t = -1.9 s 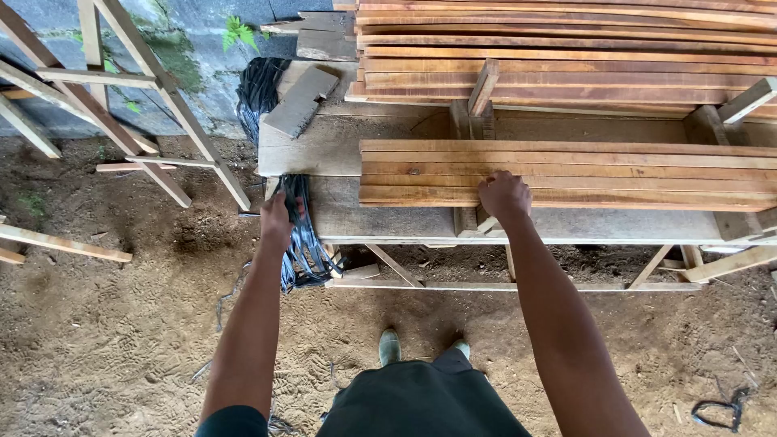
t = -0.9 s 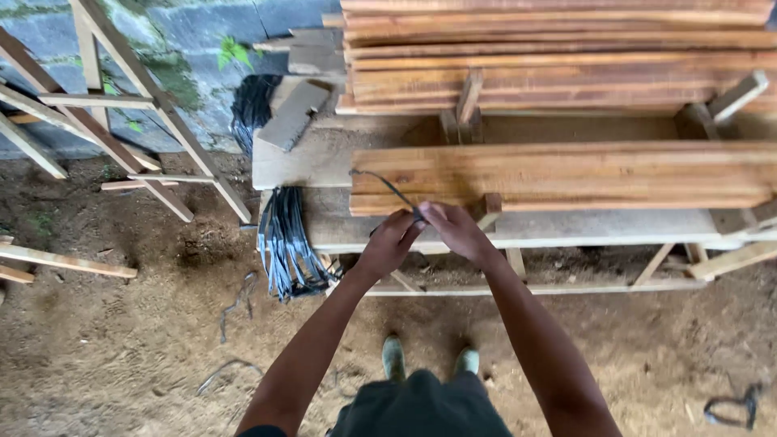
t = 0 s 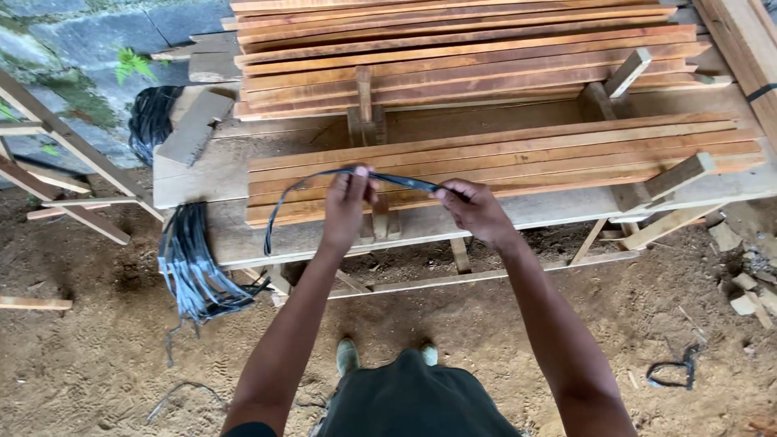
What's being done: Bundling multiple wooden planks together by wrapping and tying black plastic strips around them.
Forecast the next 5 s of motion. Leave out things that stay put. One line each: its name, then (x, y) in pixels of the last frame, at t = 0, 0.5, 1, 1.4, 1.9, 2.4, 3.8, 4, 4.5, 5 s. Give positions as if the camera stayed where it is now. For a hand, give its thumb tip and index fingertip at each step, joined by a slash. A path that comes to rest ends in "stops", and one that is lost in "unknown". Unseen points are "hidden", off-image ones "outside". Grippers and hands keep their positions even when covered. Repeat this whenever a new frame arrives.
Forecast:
black plastic strip: (391, 178) (407, 148) (458, 134) (430, 108) (470, 93) (523, 108) (494, 139) (493, 141) (487, 142) (498, 140)
left hand: (360, 167)/(375, 169) (377, 141)/(379, 144) (450, 135)/(449, 135) (419, 101)/(425, 106) (443, 94)/(447, 99) (436, 109)/(433, 120) (472, 207)/(467, 202) (469, 217)/(464, 211) (471, 215)/(473, 214) (474, 211)/(474, 212)
right hand: (442, 193)/(436, 195) (538, 163)/(531, 163) (464, 140)/(460, 110) (446, 114)/(442, 109) (479, 91)/(473, 75) (491, 100)/(485, 96) (477, 135)/(477, 143) (479, 121)/(481, 132) (486, 135)/(489, 133) (501, 165)/(505, 152)

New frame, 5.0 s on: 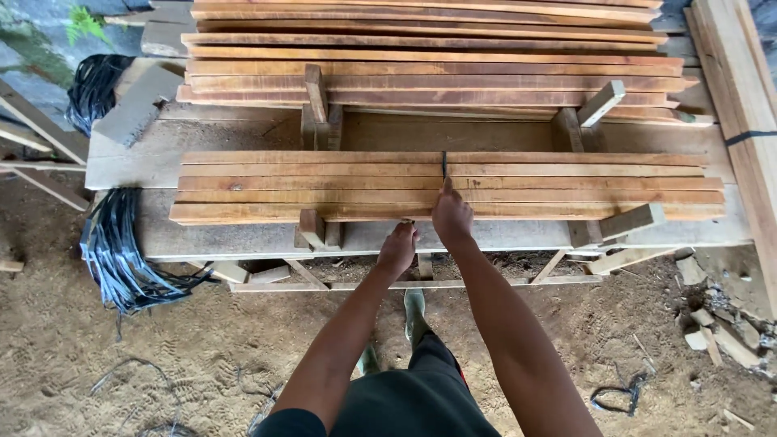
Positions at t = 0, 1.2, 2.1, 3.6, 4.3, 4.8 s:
black plastic strip: (444, 165) (372, 180) (364, 183) (362, 176) stops
left hand: (415, 234)/(415, 236) (359, 247)/(369, 252) (347, 276)/(358, 281) (357, 136)/(365, 122) (354, 133)/(353, 128) (358, 131)/(351, 131)
right hand: (442, 194)/(449, 179) (382, 254)/(378, 234) (366, 227)/(360, 218) (376, 151)/(377, 162) (359, 120)/(359, 133) (381, 136)/(375, 142)

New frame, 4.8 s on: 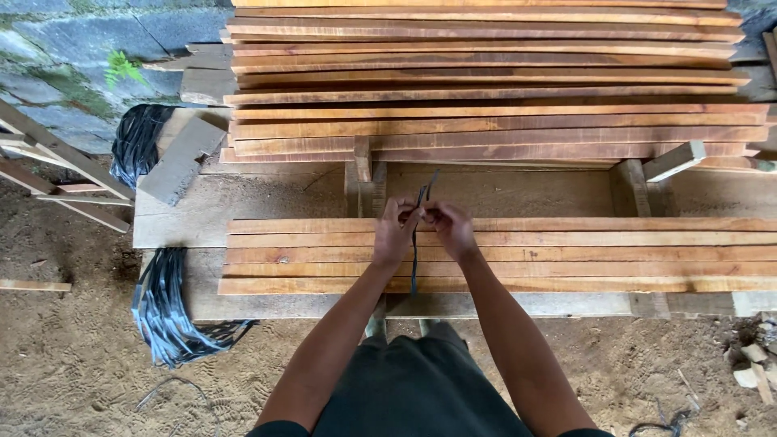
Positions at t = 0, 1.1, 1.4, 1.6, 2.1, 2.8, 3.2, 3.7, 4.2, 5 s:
left hand: (421, 206)/(411, 203) (427, 219)/(422, 209) (415, 223)/(416, 233) (415, 219)/(413, 232) (414, 219)/(417, 234) (415, 206)/(409, 214) (417, 208)/(414, 205) (406, 208)/(404, 209) (411, 208)/(413, 211) (398, 213)/(399, 211)
right hand: (439, 201)/(432, 205) (431, 200)/(429, 204) (431, 212)/(430, 211) (428, 217)/(428, 217) (426, 219)/(423, 214) (431, 213)/(431, 206) (422, 221)/(434, 224) (424, 184)/(424, 192) (424, 197)/(427, 200) (420, 209)/(425, 204)

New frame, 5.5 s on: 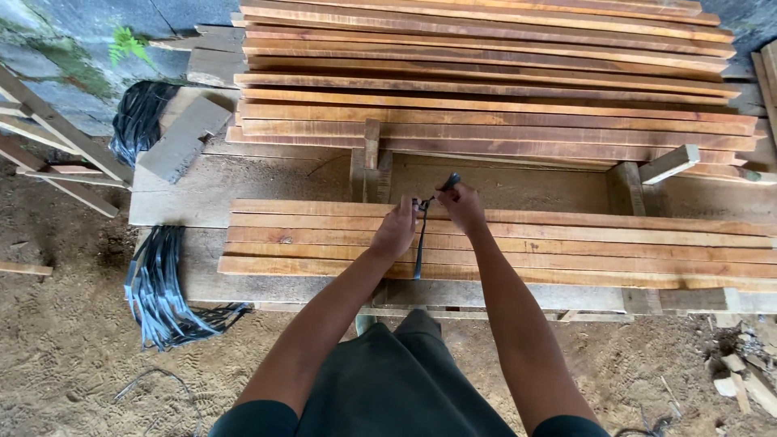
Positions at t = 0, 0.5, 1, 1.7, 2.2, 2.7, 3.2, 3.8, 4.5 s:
left hand: (413, 214)/(414, 204) (409, 207)/(407, 205) (409, 201)/(410, 200) (416, 213)/(418, 204) (409, 209)/(414, 206) (409, 192)/(410, 193) (415, 197)/(415, 211) (413, 203)/(412, 218) (399, 197)/(401, 214)
right hand: (434, 195)/(439, 195) (430, 199)/(438, 199) (435, 201)/(437, 203) (429, 207)/(429, 200) (428, 195)/(435, 205) (432, 180)/(430, 188) (415, 174)/(423, 177) (420, 166)/(423, 178) (415, 188)/(414, 190)

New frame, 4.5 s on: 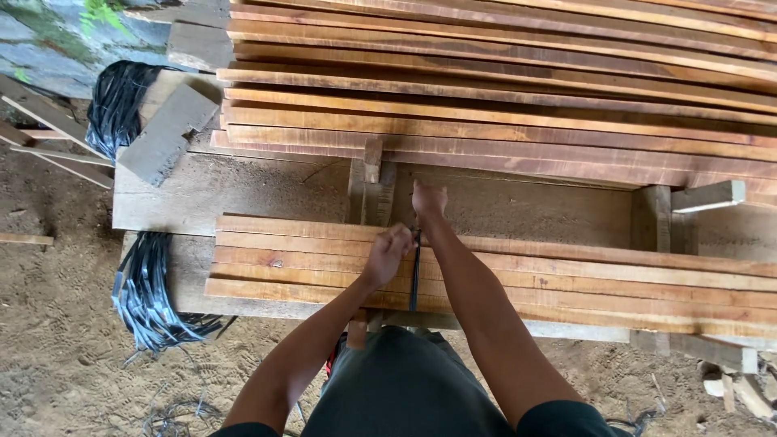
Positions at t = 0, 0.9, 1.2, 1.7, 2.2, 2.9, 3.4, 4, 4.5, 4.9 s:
left hand: (406, 227)/(407, 248) (419, 238)/(418, 260) (420, 238)/(416, 260) (417, 235)/(414, 256) (422, 238)/(420, 259) (430, 235)/(426, 253) (421, 241)/(417, 262) (424, 232)/(425, 246) (416, 235)/(415, 256) (416, 235)/(416, 255)

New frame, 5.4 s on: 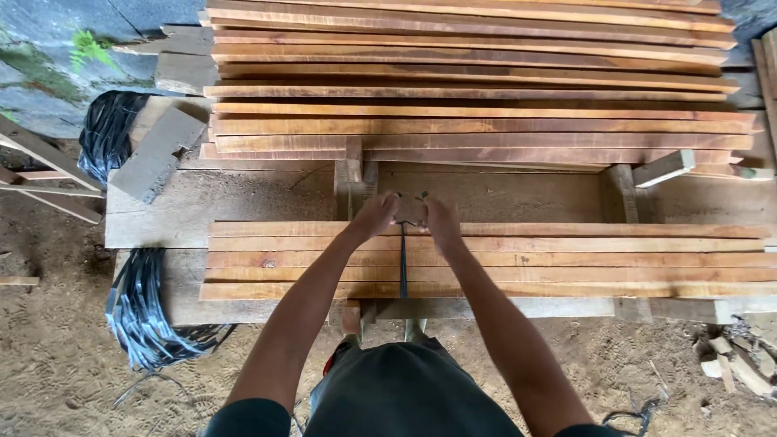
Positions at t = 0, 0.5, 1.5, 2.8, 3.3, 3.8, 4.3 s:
left hand: (398, 196)/(397, 214) (388, 185)/(395, 205) (397, 202)/(394, 213) (407, 215)/(404, 210) (407, 211)/(403, 216) (405, 215)/(400, 214) (404, 223)/(393, 217)
right hand: (425, 203)/(422, 212) (403, 229)/(401, 230) (426, 219)/(413, 225) (395, 167)/(392, 190) (409, 222)/(409, 212) stops

